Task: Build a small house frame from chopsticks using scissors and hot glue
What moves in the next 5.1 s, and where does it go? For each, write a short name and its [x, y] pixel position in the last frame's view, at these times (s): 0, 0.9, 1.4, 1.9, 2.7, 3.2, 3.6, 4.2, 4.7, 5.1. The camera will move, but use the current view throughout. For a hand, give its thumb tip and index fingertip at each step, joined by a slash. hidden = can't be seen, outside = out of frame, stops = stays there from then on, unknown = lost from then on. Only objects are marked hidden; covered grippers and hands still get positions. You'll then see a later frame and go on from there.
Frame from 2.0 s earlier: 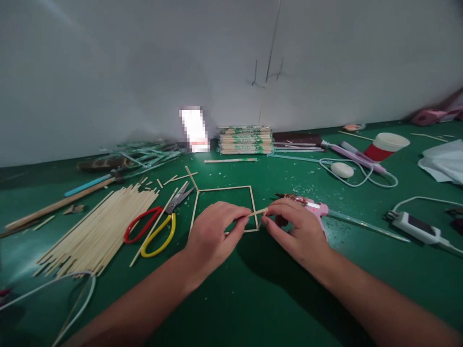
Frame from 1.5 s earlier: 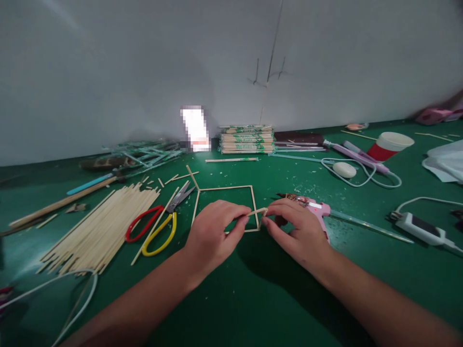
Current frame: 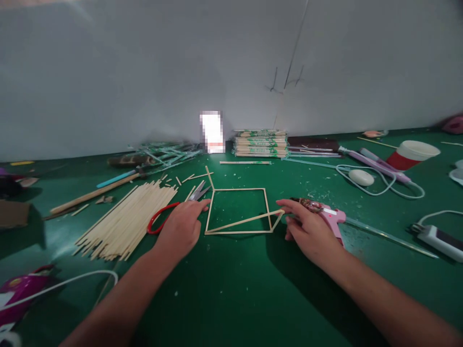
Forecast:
left hand: [196, 217]/[212, 201] [199, 219]/[214, 204] [198, 221]/[210, 206] [254, 259]/[263, 243] [256, 261]/[265, 241] [255, 263]/[265, 245] [256, 264]/[265, 244] [253, 259]/[261, 240] [241, 249]/[251, 235] [204, 205]/[213, 195]
right hand: [288, 219]/[276, 204] [284, 218]/[272, 210] [326, 197]/[315, 202] unknown

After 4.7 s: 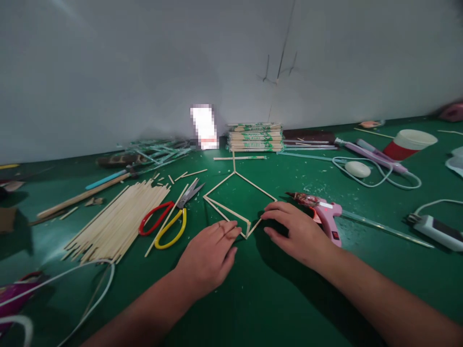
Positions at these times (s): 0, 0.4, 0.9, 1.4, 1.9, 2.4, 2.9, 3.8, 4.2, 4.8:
left hand: [235, 247]/[245, 232] [197, 204]/[205, 193] [199, 205]/[205, 199] [198, 209]/[201, 207] [200, 211]/[203, 211] [200, 211]/[203, 211] [200, 214]/[203, 215] stops

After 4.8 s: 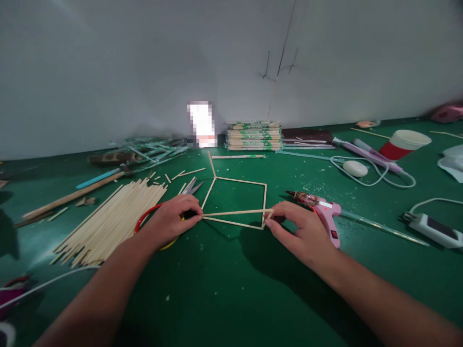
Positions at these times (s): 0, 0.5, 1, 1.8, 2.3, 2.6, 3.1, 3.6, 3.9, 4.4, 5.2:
right hand: [271, 221]/[267, 224] [270, 220]/[266, 223] [270, 220]/[267, 223] [270, 220]/[266, 223] [270, 220]/[266, 221] [269, 220]/[266, 222] [270, 220]/[267, 222] [270, 221]/[267, 222] [270, 221]/[267, 222] [270, 221]/[266, 221] [289, 207]/[286, 182]

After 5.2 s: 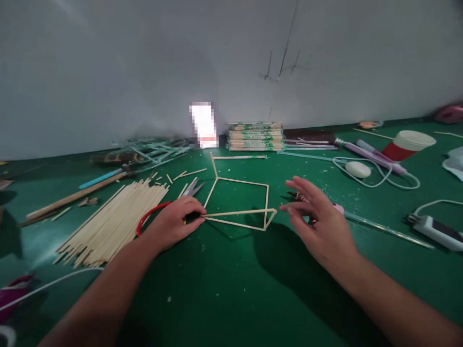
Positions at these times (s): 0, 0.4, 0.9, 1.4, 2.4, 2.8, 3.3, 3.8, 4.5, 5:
wooden chopstick house frame: [237, 202] [237, 202] [240, 203] [240, 205] [231, 203] [233, 204] [234, 207] [234, 207] [233, 217] [233, 217]
single wooden chopstick: hidden hidden hidden hidden [165, 220] [165, 220] [165, 220] [167, 218] [169, 211] [169, 207]
left hand: [202, 218]/[205, 215] [198, 216]/[206, 212] [197, 208]/[202, 204] [236, 248]/[248, 230] [213, 233]/[222, 224] [209, 230]/[218, 224] [202, 225]/[215, 217] [171, 213]/[165, 220] [167, 214]/[166, 218] [170, 208]/[169, 209]
right hand: [291, 208]/[288, 184] [274, 227]/[265, 225] [279, 223]/[260, 223] [274, 222]/[258, 218] [271, 225]/[261, 214] [270, 226]/[261, 217] [268, 232]/[260, 228] [268, 230]/[260, 228] [258, 258]/[251, 253] [265, 238]/[255, 235]

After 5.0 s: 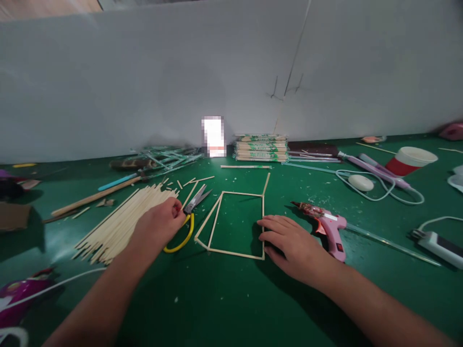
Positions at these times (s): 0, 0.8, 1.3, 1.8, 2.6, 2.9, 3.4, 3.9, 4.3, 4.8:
wooden chopstick house frame: [239, 223] [246, 228] [245, 228] [245, 228] [245, 226] [250, 227] [247, 225] [245, 223] [244, 213] [242, 206]
left hand: [182, 211]/[180, 212] [184, 210]/[185, 206] [186, 210]/[186, 206] [214, 260]/[223, 253] [238, 262]/[244, 263] [223, 260]/[231, 261] [209, 234]/[215, 236] [230, 261]/[246, 254] [218, 242]/[228, 239] [195, 237]/[206, 238]
right hand: [270, 245]/[260, 241] [258, 267]/[254, 269] [280, 239]/[272, 239] [270, 243]/[266, 247] [267, 255]/[262, 254] [326, 266]/[311, 259] [290, 221]/[279, 219] [288, 224]/[277, 212] [286, 231]/[272, 212] [290, 224]/[284, 221]

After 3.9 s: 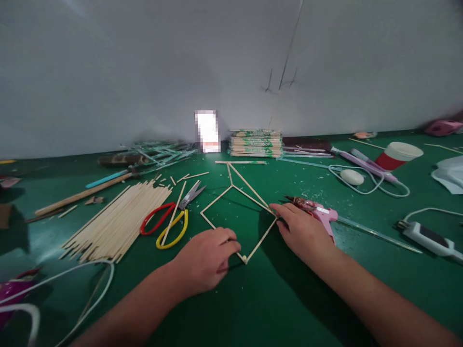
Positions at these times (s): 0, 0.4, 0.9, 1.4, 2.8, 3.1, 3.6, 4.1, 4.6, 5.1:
wooden chopstick house frame: [239, 218] [238, 208] [236, 201] stops
pink hot glue gun: [321, 213] [321, 213] [321, 213] hidden [307, 223] [313, 223] [308, 225] [307, 226] [303, 230] [304, 231]
left hand: [224, 256]/[240, 249] [212, 238]/[222, 234] [188, 233]/[198, 234] [255, 211]/[254, 208] [263, 212]/[260, 210] stops
right hand: [281, 218]/[270, 207] [279, 225]/[266, 207] [283, 218]/[277, 215] unknown

